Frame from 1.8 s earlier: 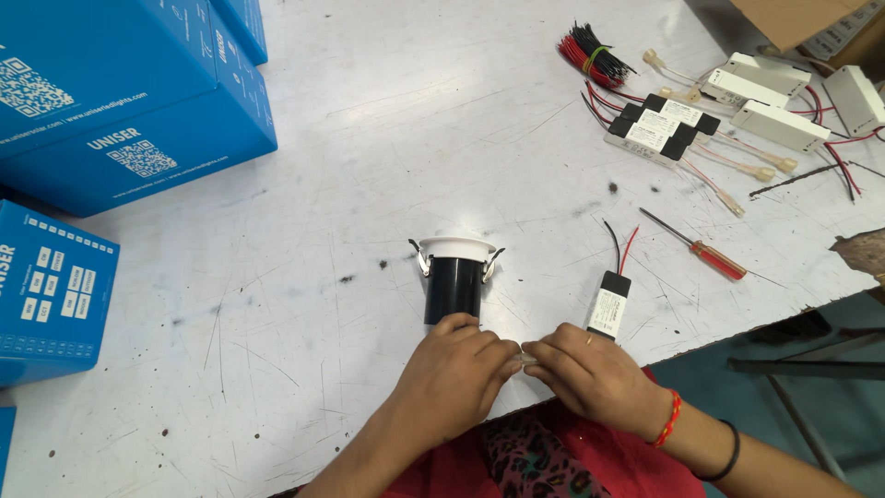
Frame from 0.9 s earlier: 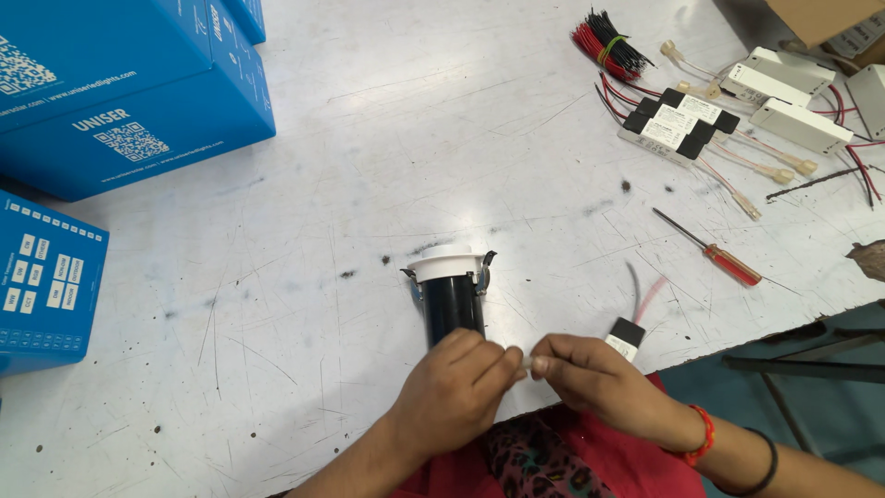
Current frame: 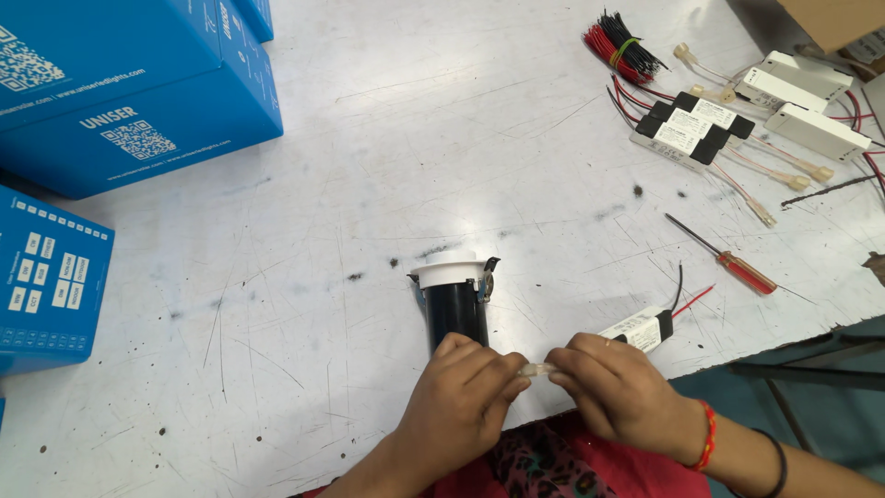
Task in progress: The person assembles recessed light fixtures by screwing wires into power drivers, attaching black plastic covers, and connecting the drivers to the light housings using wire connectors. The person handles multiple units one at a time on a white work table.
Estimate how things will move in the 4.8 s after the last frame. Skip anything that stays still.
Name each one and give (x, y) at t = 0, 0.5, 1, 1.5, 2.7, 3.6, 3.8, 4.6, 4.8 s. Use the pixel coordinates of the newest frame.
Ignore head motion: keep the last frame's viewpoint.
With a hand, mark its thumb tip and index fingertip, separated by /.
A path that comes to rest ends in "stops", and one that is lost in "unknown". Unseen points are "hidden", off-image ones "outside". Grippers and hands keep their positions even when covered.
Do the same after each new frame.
white LED driver with black end caps: (640, 331) (643, 316) (640, 322) (640, 323) (643, 322) (620, 323) (621, 322) (632, 323) (629, 323)
left hand: (528, 382)/(524, 364) (517, 375)/(521, 339) (511, 370)/(517, 342) (507, 355)/(518, 349) (499, 371)/(486, 361) (517, 335)/(536, 334) (518, 338)/(542, 333) (499, 342)/(513, 310) (503, 339)/(516, 319)
right hand: (559, 378)/(552, 358) (569, 373)/(562, 355) (565, 378)/(560, 360) (549, 366)/(555, 346) (553, 363)/(564, 347) (548, 356)/(552, 348) (552, 359)/(556, 353) (548, 347)/(551, 336) (538, 361)/(543, 345)

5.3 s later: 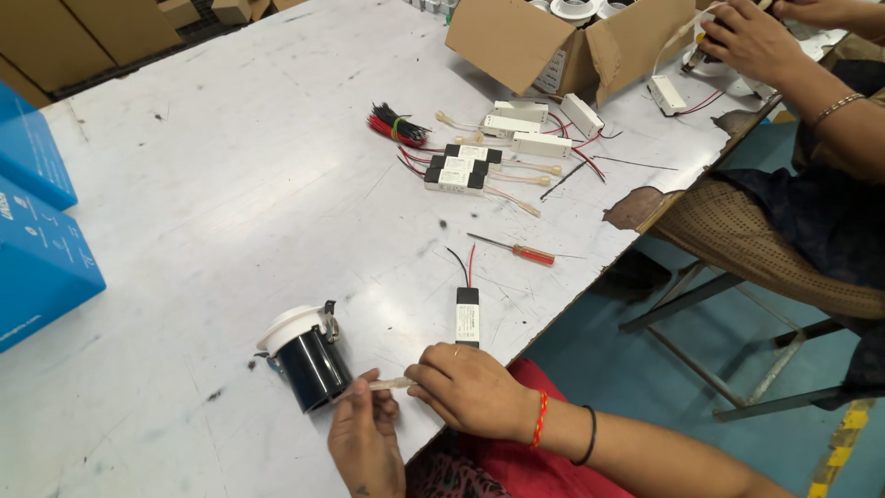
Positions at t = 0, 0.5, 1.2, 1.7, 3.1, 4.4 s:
black and white recessed light fixture: (306, 360) (306, 360) (306, 360) (306, 360) (314, 324) (157, 219)
white LED driver with black end caps: (467, 318) (471, 318) (456, 332) (459, 311) (286, 165) (286, 165)
left hand: (363, 383)/(380, 375) (367, 363)/(394, 391) (359, 364)/(386, 400) (361, 360)/(394, 397) (347, 321)/(252, 302) (202, 233)/(88, 218)
right hand: (414, 397)/(411, 375) (410, 391)/(413, 371) (396, 366)/(412, 393) (391, 389)/(388, 371) (444, 343)/(441, 327) (283, 253)/(288, 228)

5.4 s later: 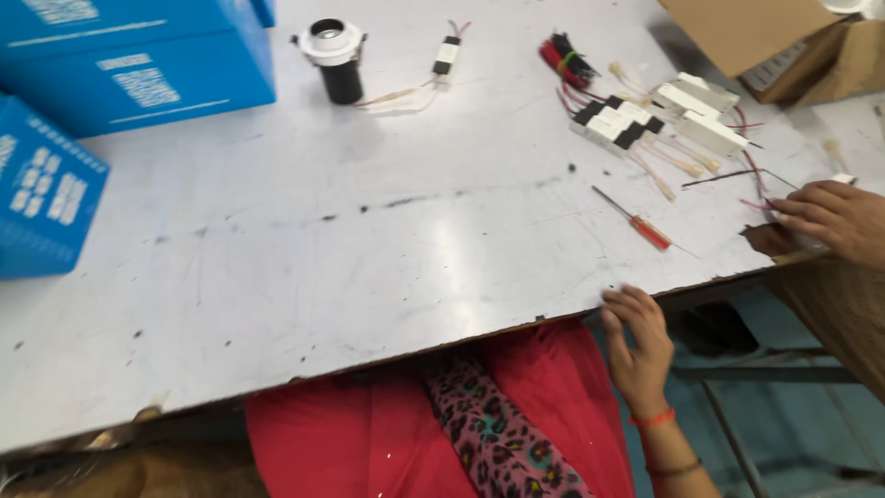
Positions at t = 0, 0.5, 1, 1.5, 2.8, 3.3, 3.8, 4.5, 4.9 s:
right hand: (608, 310)/(605, 305) (645, 350)/(630, 343) (608, 297)/(581, 296) (621, 311)/(606, 299) outside (808, 15)/(835, 27) (814, 22)/(829, 32) (884, 33)/(870, 48) (555, 187)/(541, 184)

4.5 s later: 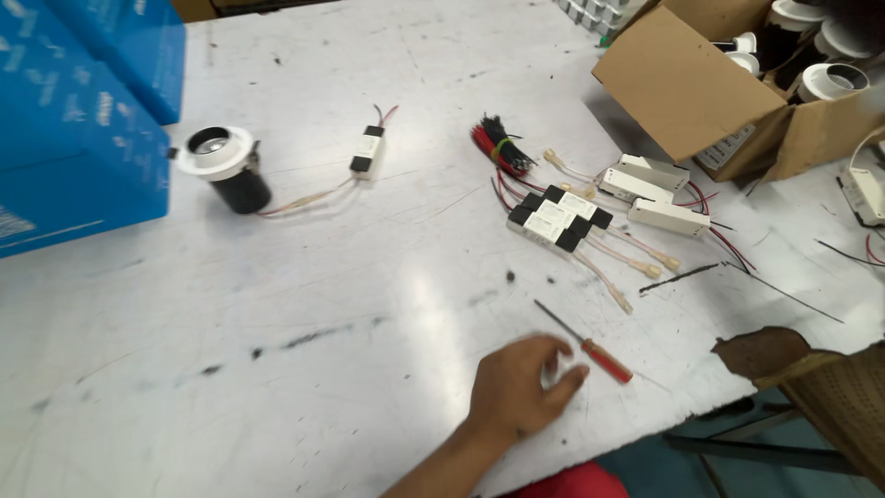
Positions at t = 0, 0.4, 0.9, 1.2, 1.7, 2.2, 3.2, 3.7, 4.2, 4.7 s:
black and white recessed light fixture: hidden (427, 339) (347, 371) (329, 378) (329, 373) (352, 383) (340, 355) (325, 354) (284, 393) (294, 396)
left hand: (580, 373)/(564, 357) (363, 349)/(383, 342) (299, 423)/(318, 393) (276, 376)/(314, 362) (261, 359)/(313, 382) (269, 398)/(300, 400) (252, 384)/(300, 372) (303, 415)/(294, 344) (221, 383)/(318, 380) (254, 395)/(337, 405)
right hand: (846, 118)/(833, 133) (491, 312)/(475, 306) (368, 354)/(355, 330) (359, 420)/(329, 376) (411, 337)/(390, 361) (416, 339)/(389, 364) (407, 310)/(385, 341) (353, 397)/(360, 323) (329, 465)/(327, 369) (361, 413)/(347, 381)

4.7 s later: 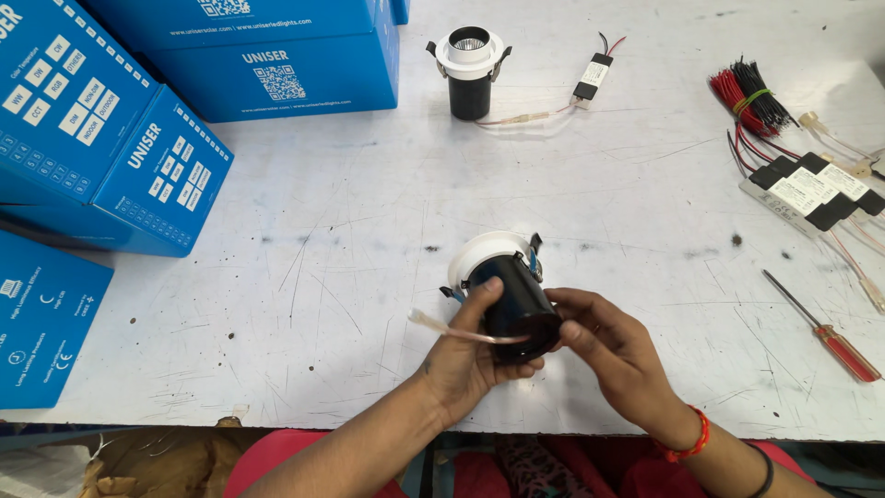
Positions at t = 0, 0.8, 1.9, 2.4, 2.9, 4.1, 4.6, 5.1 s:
black and white recessed light fixture: (506, 296) (560, 356) (462, 333) (464, 361) (456, 272) (507, 242) (480, 254) (480, 254)
white LED driver with black end caps: (794, 199) (794, 199) (794, 199) (794, 199) (794, 199) (794, 199) (794, 199) (732, 216)
left hand: (493, 282)/(536, 315) (563, 398)/(530, 293) (367, 265)/(505, 276) (394, 255)/(505, 318) (452, 253)/(452, 251) (516, 325)/(500, 273) (513, 347)/(523, 317) (528, 344)/(532, 321)
right hand: (565, 329)/(547, 298) (533, 383)/(540, 302) (540, 436)/(522, 426) (540, 412)/(522, 404) (576, 332)/(563, 318) (552, 327)/(555, 306) (847, 289)/(882, 281) (806, 237)/(823, 229)

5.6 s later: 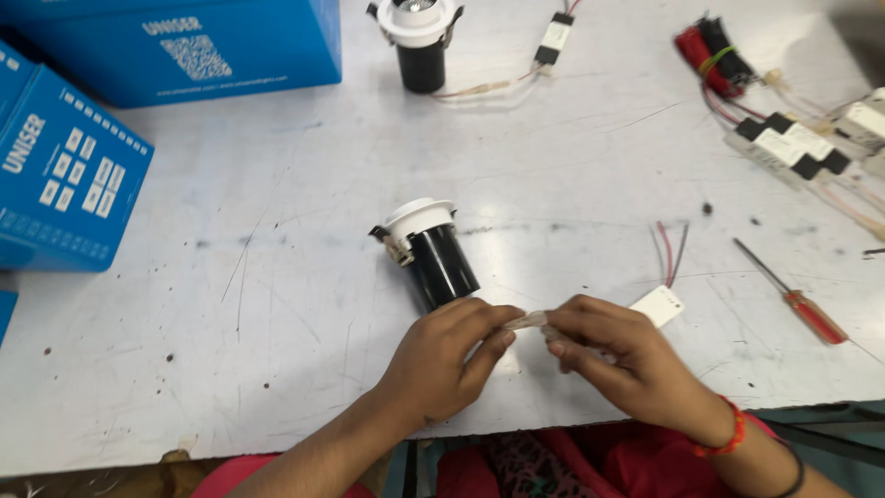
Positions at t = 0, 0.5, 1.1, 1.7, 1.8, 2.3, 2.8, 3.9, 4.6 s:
black and white recessed light fixture: (430, 253) (430, 253) (430, 253) (430, 253) (430, 253) (430, 253) (444, 269) (457, 258) (455, 266)
white LED driver with black end caps: (655, 307) (655, 284) (647, 281) (651, 293) (652, 292) (650, 291) (651, 290) (647, 312) (639, 292)
left hand: (514, 335)/(517, 314) (524, 354)/(532, 339) (520, 358)/(529, 340) (526, 363)/(530, 341) (526, 364)/(530, 340) (529, 365)/(526, 343) (529, 366)/(527, 346) (526, 372)/(537, 352) (541, 384)/(550, 352)
right hand: (560, 353)/(543, 327) (590, 359)/(576, 339) (590, 359)/(572, 340) (574, 364)/(560, 337) (574, 363)/(560, 336) (575, 360)/(558, 341) (575, 357)/(561, 342) (591, 380)/(585, 346) (606, 377)/(589, 349)

